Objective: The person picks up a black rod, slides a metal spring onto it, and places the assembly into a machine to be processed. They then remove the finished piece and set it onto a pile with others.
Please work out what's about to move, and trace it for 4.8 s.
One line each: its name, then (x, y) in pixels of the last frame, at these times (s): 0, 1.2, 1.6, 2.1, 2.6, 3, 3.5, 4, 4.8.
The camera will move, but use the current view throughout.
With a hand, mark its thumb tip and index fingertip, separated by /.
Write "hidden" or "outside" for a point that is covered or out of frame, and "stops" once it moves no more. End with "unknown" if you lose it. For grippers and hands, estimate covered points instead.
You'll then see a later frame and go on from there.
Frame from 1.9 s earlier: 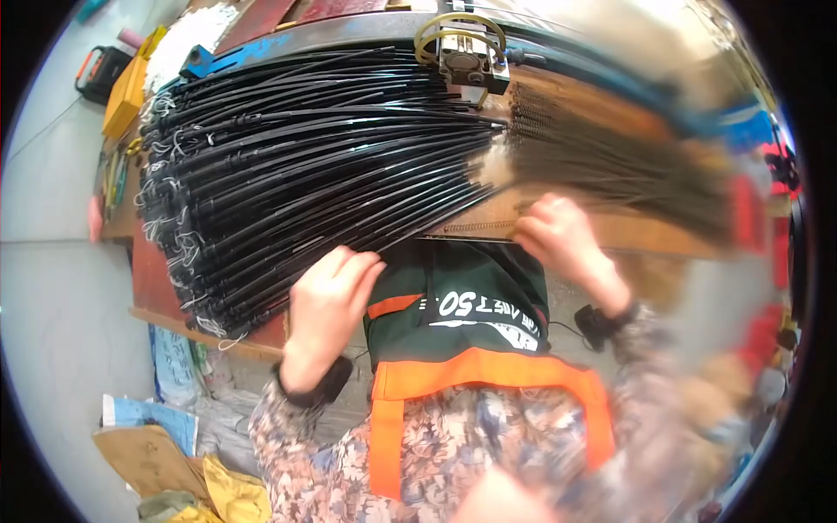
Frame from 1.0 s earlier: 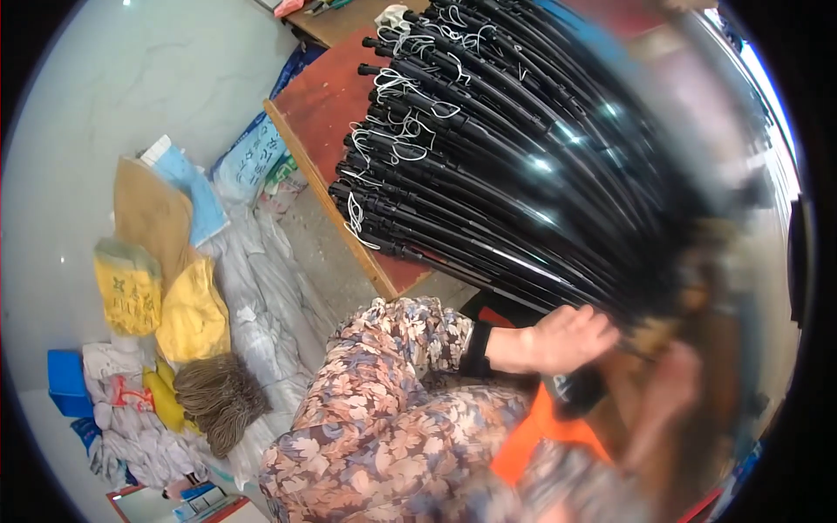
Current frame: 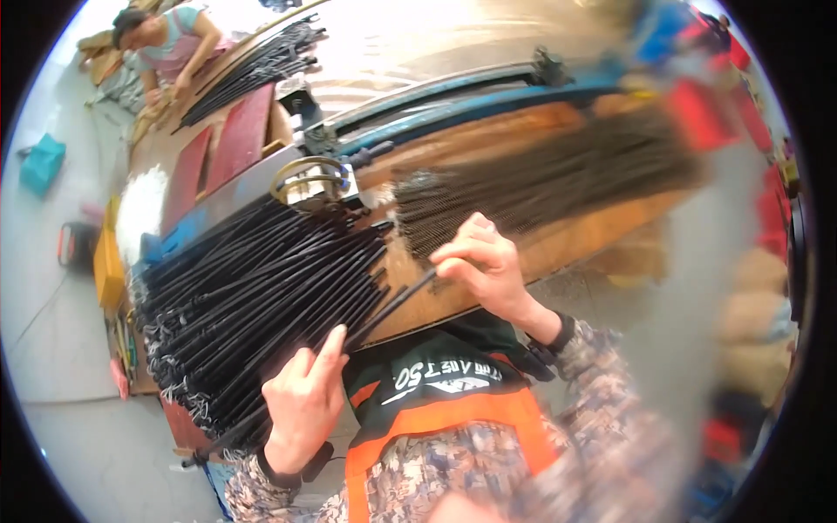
black rod: (327, 358) (300, 149) (237, 197) (147, 221) (120, 253) (141, 243) (152, 237) (205, 191) (204, 184)
long metal spring: (536, 220) (534, 140) (480, 155) (349, 124) (250, 40) (242, 63) (341, 118) (434, 106) hidden
left hand: (340, 358)/(343, 326) (317, 175)/(331, 153) (260, 214)/(272, 190) (180, 220)/(178, 202) (154, 224)/(150, 211) (165, 231)/(161, 217) (188, 221)/(186, 208) (295, 155)/(298, 153) (289, 148)/(286, 152)
right hand: (438, 269)/(440, 258) (494, 130)/(496, 108) (376, 185)/(371, 162) (425, 140)/(409, 131) (289, 126)/(288, 120) (290, 129)/(291, 128) (430, 79)/(426, 84) (516, 70)/(514, 67) (451, 131)/(439, 120)

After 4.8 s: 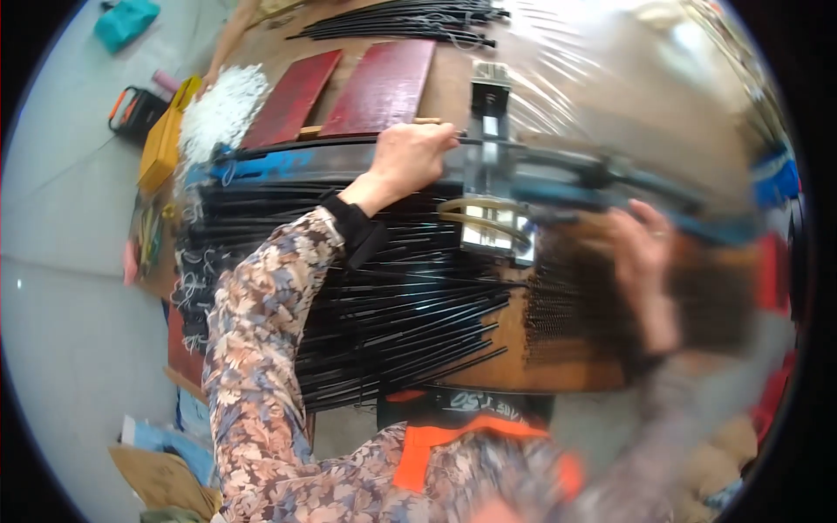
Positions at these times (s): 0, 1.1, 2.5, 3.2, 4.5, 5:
black rod: (347, 140) (381, 100) (381, 100) hidden hidden hidden
black rod: hidden (398, 295) (227, 182) (323, 140) (378, 140) (348, 101)
long metal spring: hidden (613, 315) outside (580, 158) hidden hidden
left hand: (453, 142)/(446, 143) (453, 302)/(461, 281) (256, 170)/(261, 144) (427, 147)/(451, 134) (454, 146)/(445, 145) (406, 108)/(400, 105)
right hand: (618, 231)/(616, 216) (519, 297)/(527, 288) (473, 125)/(474, 123) (676, 186)/(675, 187) (555, 229)/(560, 215) (648, 250)/(665, 256)

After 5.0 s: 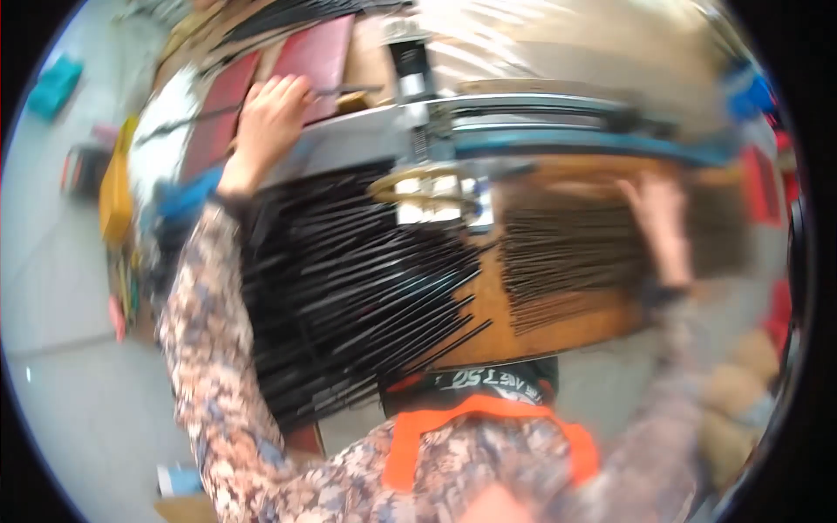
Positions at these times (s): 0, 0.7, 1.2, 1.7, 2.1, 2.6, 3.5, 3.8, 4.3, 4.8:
black rod: hidden (321, 295) (345, 284) (390, 159) (474, 159) (463, 147) (379, 149) (210, 121) (138, 300) (160, 231)
long metal spring: hidden hidden (619, 255) (619, 225) (630, 243) (652, 240) (622, 223) (503, 62) outside (491, 101)
left hand: (311, 94)/(304, 93) (381, 253)/(366, 241) (422, 277)/(418, 266) (421, 178)/(457, 160) (486, 189)/(526, 176) (481, 175)/(519, 160) (397, 161)/(436, 142) (236, 110)/(237, 88) (175, 258)/(167, 231) (226, 192)/(230, 169)
right hand: (624, 181)/(644, 184) (515, 246)/(508, 235) (518, 250)/(501, 229) (593, 207)/(619, 168) (595, 206)/(609, 176) (669, 223)/(680, 221) (547, 212)/(565, 177) (599, 170)/(591, 156) (439, 149)/(439, 139) (629, 133)/(622, 134)

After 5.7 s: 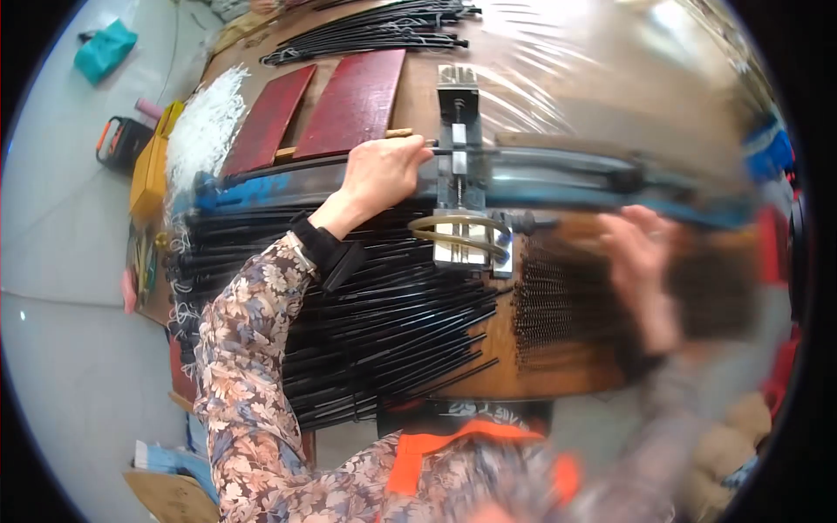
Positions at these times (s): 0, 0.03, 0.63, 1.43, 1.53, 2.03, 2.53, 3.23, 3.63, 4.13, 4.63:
black rod: (333, 157) (336, 159) (391, 162) (295, 104) (295, 104) hidden hidden hidden hidden hidden hidden
black rod: hidden hidden hidden hidden hidden hidden (364, 314) (467, 245) (522, 215) (399, 201) (347, 262)
long metal spring: hidden hidden hidden hidden hidden hidden (622, 337) (644, 288) (669, 305) (610, 253) (626, 287)
left hand: (438, 152)/(425, 155) (435, 155)/(421, 157) (431, 155)/(416, 157) (368, 253)/(360, 243) (365, 255)/(358, 243) (366, 258)/(362, 245) (378, 322)/(408, 311) (466, 259)/(499, 250) (532, 225)/(563, 214) (420, 211)/(465, 185) (389, 261)/(435, 235)
right hand: (626, 233)/(624, 215) (614, 238)/(612, 222) (546, 238)/(546, 223) (549, 291)/(548, 280) (546, 295)/(544, 284) (563, 278)/(559, 261) (531, 321)/(527, 305) (607, 283)/(634, 250) (611, 290)/(662, 234) (641, 296)/(602, 258) (603, 263)/(615, 241)

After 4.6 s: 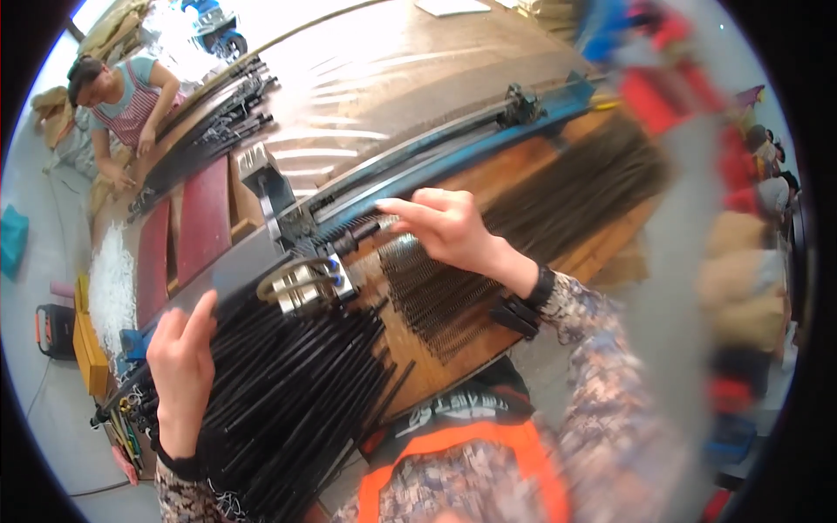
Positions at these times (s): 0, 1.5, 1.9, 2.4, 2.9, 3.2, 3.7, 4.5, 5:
black rod: (190, 327) (142, 365) (147, 342) (191, 278) (191, 276) (200, 270) (208, 261) (172, 231) hidden
long metal spring: (405, 229) (199, 125) (279, 159) (406, 144) hidden hidden hidden hidden hidden
black rod: hidden hidden hidden hidden hidden hidden hidden (291, 386) (304, 361)
black machine lever: (360, 235) (360, 235) (360, 235) (360, 235) (360, 235) (360, 235) (371, 216) (354, 258) (354, 258)
left hand: (218, 316)/(224, 287) (157, 347)/(149, 332) (169, 318)/(162, 304) (281, 220)/(271, 224) (281, 224)/(273, 224) (267, 226)/(259, 233) (258, 225)/(252, 230) (326, 348)/(315, 345) (358, 340)/(352, 326)
right hand: (377, 225)/(357, 206) (268, 198)/(267, 194) (368, 142)/(360, 147) (489, 105)/(487, 103) (461, 131)/(446, 121) (430, 212)/(412, 198) (398, 226)/(381, 202) (429, 272)/(431, 257) (424, 291)/(414, 278)

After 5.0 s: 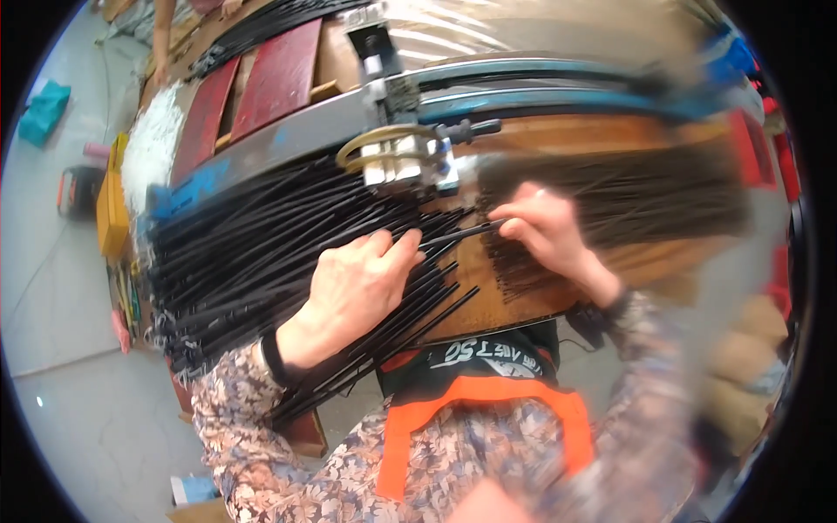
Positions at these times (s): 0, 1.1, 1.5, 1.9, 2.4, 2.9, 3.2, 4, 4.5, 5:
black rod: (347, 265) (310, 149) (247, 172) (269, 210) (291, 243) (315, 240) (307, 202) (270, 247) (283, 231) (263, 250)
long metal spring: (608, 216) (546, 169) (508, 129) (546, 190) (556, 229) (540, 223) (517, 190) (508, 225) (510, 205) (521, 205)
left hand: (418, 259)/(417, 240) (340, 147)/(364, 123) (288, 173)/(306, 146) (318, 209)/(331, 186) (333, 245)/(345, 226) (324, 241)/(348, 216) (311, 210)/(332, 193) (280, 253)/(301, 222) (286, 236)/(312, 210) (281, 250)/(308, 226)
right hand: (502, 229)/(497, 212) (539, 192)/(536, 150) (499, 160)/(496, 140) (483, 178)/(486, 164) (464, 232)/(463, 220) (454, 216)/(444, 190) (472, 183)/(489, 134) (424, 225)/(415, 186) (438, 218)/(430, 185) (459, 210)/(463, 200)

